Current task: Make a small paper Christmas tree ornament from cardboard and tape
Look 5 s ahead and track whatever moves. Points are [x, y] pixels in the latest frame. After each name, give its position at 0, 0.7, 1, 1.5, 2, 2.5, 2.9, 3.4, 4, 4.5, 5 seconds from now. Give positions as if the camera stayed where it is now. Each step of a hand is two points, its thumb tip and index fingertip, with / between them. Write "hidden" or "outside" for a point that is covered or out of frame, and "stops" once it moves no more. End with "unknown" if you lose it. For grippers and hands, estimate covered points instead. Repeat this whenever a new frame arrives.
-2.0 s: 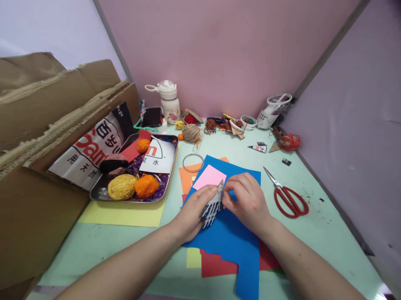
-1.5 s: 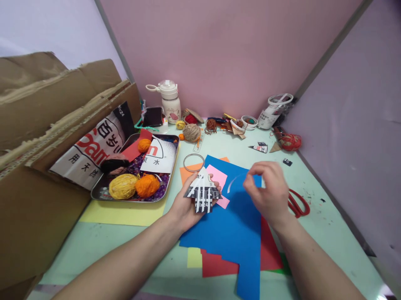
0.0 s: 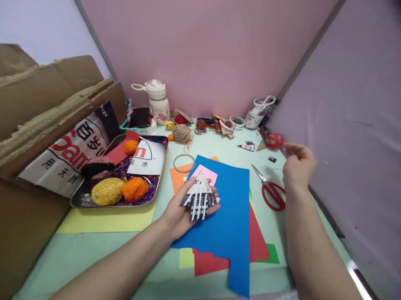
black-and-white cardboard tree cutout: [199, 196] [203, 198] [203, 202] [205, 201] [205, 201] [206, 201] [206, 203] stops
left hand: [196, 178]/[210, 182] [202, 184]/[210, 185] [204, 184]/[211, 185] [205, 184]/[214, 182] [206, 184]/[213, 183] [206, 184]/[212, 185] [207, 186]/[212, 186] [208, 186]/[214, 186] stops
right hand: [291, 153]/[287, 147] [217, 187]/[214, 186] [213, 189]/[214, 192] [214, 189]/[215, 192] [214, 189]/[215, 192] [214, 189]/[216, 192] [215, 189]/[216, 193] [217, 189]/[217, 191] [217, 190]/[218, 193] stops

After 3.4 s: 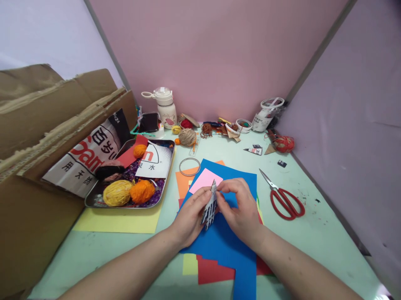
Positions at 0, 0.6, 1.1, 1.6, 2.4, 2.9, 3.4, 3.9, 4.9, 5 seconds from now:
left hand: [212, 190]/[218, 191] [214, 192]/[220, 193] [211, 191]/[219, 193] [214, 193]/[220, 193] [213, 193]/[219, 191] [215, 199]/[220, 191] [216, 197]/[222, 191] [212, 193]/[221, 194] stops

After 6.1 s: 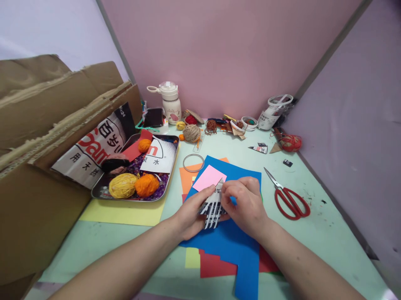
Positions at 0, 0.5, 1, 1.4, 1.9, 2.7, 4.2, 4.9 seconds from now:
black-and-white cardboard tree cutout: [214, 206] [210, 196] [213, 203] [205, 193] [209, 198] [216, 202] [215, 197] [215, 196]
left hand: [215, 186]/[225, 190] [207, 180]/[219, 182] [214, 186]/[221, 189] [200, 175]/[214, 178] [203, 176]/[223, 183] [210, 181]/[229, 186] [208, 183]/[224, 184] [208, 184]/[223, 186]
right hand: [225, 192]/[226, 197] [228, 191]/[229, 192] [225, 192]/[222, 191] [261, 171]/[264, 167] [252, 172]/[256, 151] [229, 208]/[214, 177] [218, 219]/[220, 184] [219, 217]/[220, 187]

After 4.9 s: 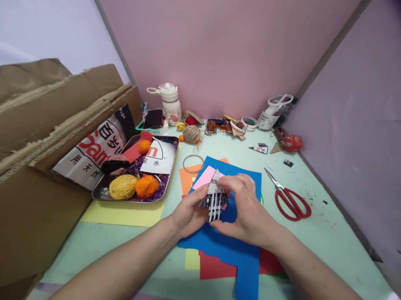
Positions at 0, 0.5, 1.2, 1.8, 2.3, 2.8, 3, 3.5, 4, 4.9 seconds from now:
black-and-white cardboard tree cutout: [214, 197] [214, 197] [213, 196] [214, 196] [219, 203] [219, 205] [214, 196] [206, 190] [208, 190] [210, 194]
left hand: [207, 185]/[223, 187] [207, 186]/[221, 186] [207, 186]/[221, 185] [207, 186]/[220, 183] [220, 200]/[228, 189] [219, 199]/[227, 190] [208, 186]/[221, 184] [196, 175]/[218, 175] [198, 177]/[216, 177] [202, 179]/[219, 179]
right hand: [218, 218]/[219, 188] [218, 217]/[219, 186] [217, 216]/[219, 187] [217, 218]/[217, 188] [230, 191]/[227, 191] [230, 191]/[229, 196] [232, 191]/[231, 195] [296, 157]/[295, 154] [219, 216]/[223, 193] [217, 212]/[221, 199]

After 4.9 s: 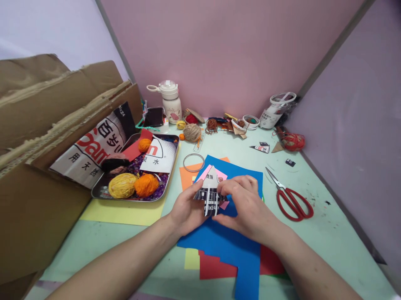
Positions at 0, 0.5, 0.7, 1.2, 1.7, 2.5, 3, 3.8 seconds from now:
black-and-white cardboard tree cutout: [211, 193] [209, 191] [209, 191] [208, 190] [206, 189] [214, 196] [218, 199] [218, 199]
left hand: [203, 178]/[220, 179] [201, 177]/[217, 177] [201, 177]/[216, 176] [201, 177]/[216, 175] [199, 176]/[215, 174] [212, 196]/[221, 178] [217, 204]/[224, 181] [217, 204]/[224, 181]
right hand: [217, 212]/[222, 199] [216, 210]/[222, 199] [216, 210]/[223, 200] [216, 209]/[223, 202] [216, 208]/[223, 201] [227, 192]/[226, 193] stops

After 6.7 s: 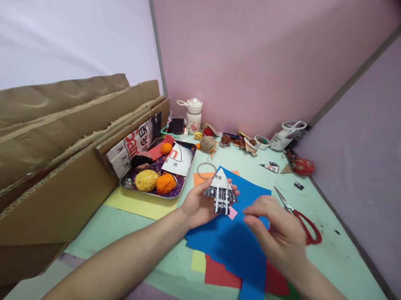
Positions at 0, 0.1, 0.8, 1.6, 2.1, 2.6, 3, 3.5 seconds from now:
black-and-white cardboard tree cutout: [221, 191] [223, 193] [230, 203] [230, 204] [230, 202] [230, 203] [230, 202] [229, 198]
left hand: [213, 178]/[231, 180] [216, 181]/[232, 182] [227, 192]/[237, 195] [227, 192]/[237, 195] [226, 191]/[238, 191] [229, 193]/[240, 191] [228, 192]/[239, 188] [228, 191]/[237, 186]
right hand: [252, 235]/[249, 223] [229, 213]/[234, 196] [222, 227]/[231, 199] [223, 225]/[232, 199] [223, 225]/[232, 198] [223, 225]/[231, 199] [223, 224]/[232, 198] [225, 230]/[231, 205]

